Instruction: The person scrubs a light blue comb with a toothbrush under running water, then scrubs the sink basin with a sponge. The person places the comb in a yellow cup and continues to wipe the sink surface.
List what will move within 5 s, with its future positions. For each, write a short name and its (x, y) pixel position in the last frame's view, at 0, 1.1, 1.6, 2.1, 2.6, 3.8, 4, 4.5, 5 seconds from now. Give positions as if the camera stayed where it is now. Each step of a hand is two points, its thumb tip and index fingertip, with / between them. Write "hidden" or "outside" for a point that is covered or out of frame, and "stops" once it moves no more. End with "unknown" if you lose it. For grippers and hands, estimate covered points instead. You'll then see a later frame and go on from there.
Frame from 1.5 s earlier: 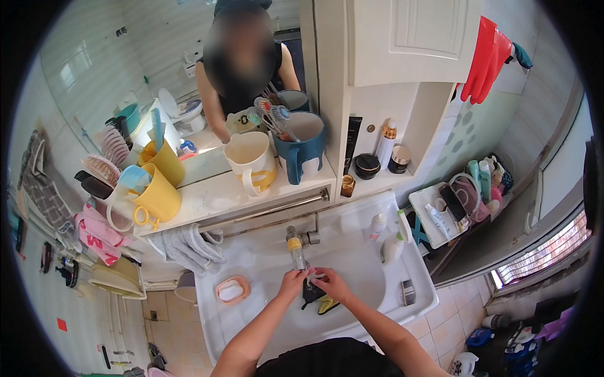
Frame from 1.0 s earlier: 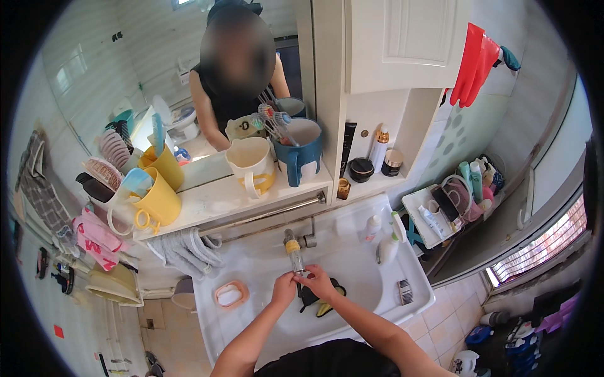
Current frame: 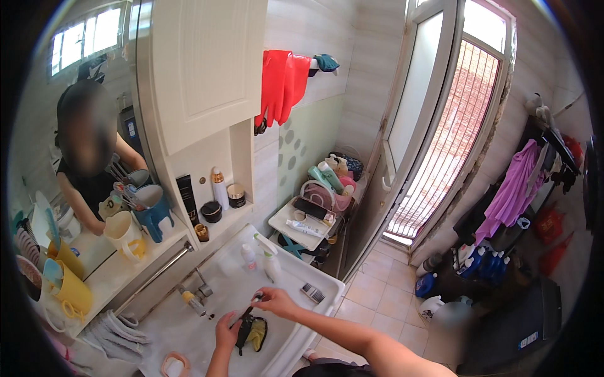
black and yellow sponge cloth: (252, 333) (252, 333) (252, 333) (252, 333) (252, 333) (248, 328) (267, 315) (315, 306) (248, 357)
small black hair comb: (312, 293) (312, 293) (312, 293) (312, 293) (309, 292) (315, 293) (315, 293) (320, 281) (304, 287)
toothbrush: (247, 312) (338, 188) hidden hidden hidden hidden hidden hidden hidden
left hand: (240, 323)/(233, 314) (232, 317)/(222, 307) (239, 318)/(229, 310) (242, 333)/(230, 327) (235, 359)/(225, 353) (258, 334)/(241, 327) (269, 319)/(258, 314) (315, 316)/(316, 309) (252, 366)/(245, 362)
right hand: (253, 303)/(253, 298) (337, 191)/(339, 187) (333, 193)/(335, 174) (320, 224)/(319, 220) (307, 299)/(307, 288) (322, 290)/(311, 284) (321, 288)/(311, 283) (325, 279)/(315, 273) (312, 285)/(302, 281)

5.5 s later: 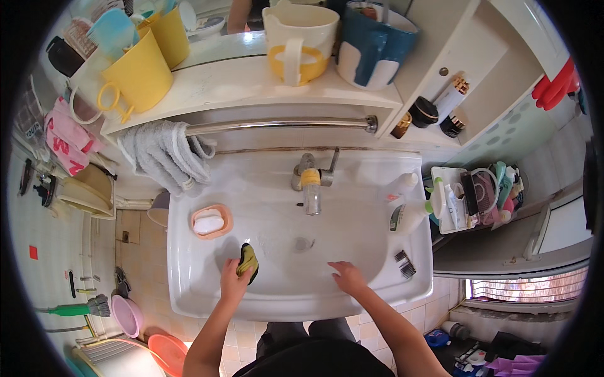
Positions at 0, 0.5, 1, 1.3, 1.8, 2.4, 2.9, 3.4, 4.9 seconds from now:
black and yellow sponge cloth: (247, 262) (244, 268) (244, 268) (229, 267) (206, 280) (201, 282) stops
small black hair comb: (405, 264) (405, 264) (405, 264) (405, 264) (405, 264) (405, 264) (405, 264) (405, 264) outside
broken black comb tooth: (312, 243) (309, 250) (306, 256) (304, 260) (268, 257) (254, 275) hidden hidden hidden
left hand: (251, 270)/(242, 263) (247, 279)/(238, 271) (246, 279)/(236, 271) (231, 280)/(223, 271) (204, 291)/(198, 276) (243, 284)/(234, 272) (207, 267)/(204, 266) (216, 285)/(212, 284) outside
right hand: (337, 272)/(332, 262) (310, 256)/(310, 253) (302, 255)/(300, 250) (308, 262)/(310, 258) (277, 254)/(277, 249) (269, 267)/(271, 266) (268, 269)/(265, 265) (320, 265)/(316, 260) outside

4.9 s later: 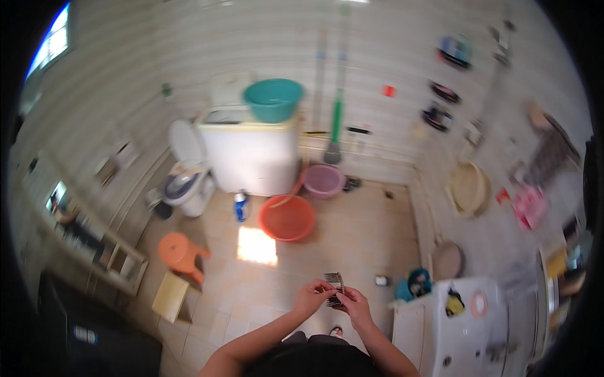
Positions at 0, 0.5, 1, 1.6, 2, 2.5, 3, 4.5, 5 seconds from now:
black and yellow sponge cloth: (454, 303) (454, 303) (454, 303) (454, 303) (454, 303) (454, 303) (454, 303) (447, 308) (463, 347)
small black hair comb: (335, 289) (222, 249) (165, 219) (139, 169) hidden hidden hidden hidden hidden
left hand: (336, 291)/(334, 290) (227, 251)/(226, 251) (149, 252)/(144, 250) (131, 240)/(127, 240) (129, 241)/(125, 243) (177, 321)/(171, 333) (331, 345)/(353, 353) (442, 309)/(452, 307) (467, 347)/(464, 342)
right hand: (344, 294)/(341, 288) (233, 254)/(233, 255) (173, 226)/(176, 227) (145, 176)/(150, 178) (155, 201)/(158, 200) (130, 279)/(129, 282) outside outside (475, 361)/(474, 360)

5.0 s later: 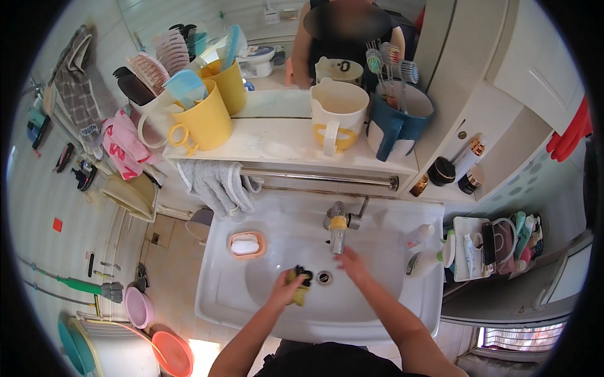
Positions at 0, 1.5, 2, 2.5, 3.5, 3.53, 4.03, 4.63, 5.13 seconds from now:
black and yellow sponge cloth: (299, 282) (327, 275) (323, 269) (293, 223) (249, 224) (242, 221) (238, 301) (291, 262) (286, 223)
peach soap dish with white soap: (246, 245) (246, 245) (252, 245) (249, 259) (218, 273) (217, 273) (197, 272) (202, 276) (203, 269)
left hand: (301, 276)/(297, 269) (326, 277)/(325, 268) (253, 261)/(247, 232) (251, 274)/(245, 250) (223, 288)/(212, 262) (222, 287)/(210, 262) (203, 287)/(188, 259) (208, 288)/(194, 263) (209, 285)/(194, 257)
right hand: (337, 252)/(337, 246) (337, 269)/(325, 266) (328, 260)/(325, 255) (299, 240)/(296, 229) (246, 230)/(247, 215) (242, 230)/(242, 216) (250, 316)/(240, 313) (297, 268)/(298, 258) (293, 233)/(291, 222)

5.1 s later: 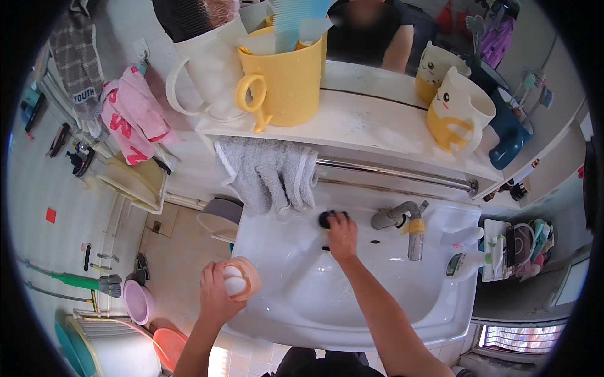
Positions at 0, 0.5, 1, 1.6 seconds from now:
black and yellow sponge cloth: (331, 221) (356, 267) (291, 230) (252, 277)
peach soap dish with white soap: (239, 279) (238, 281) (226, 285) (207, 292)
left hand: (242, 296)/(225, 263) (242, 297)/(225, 267) (231, 300)/(213, 271) (214, 306)/(191, 277)
right hand: (334, 231)/(334, 218) (355, 280)/(358, 266) (296, 237)/(288, 223) (242, 294)/(230, 291)

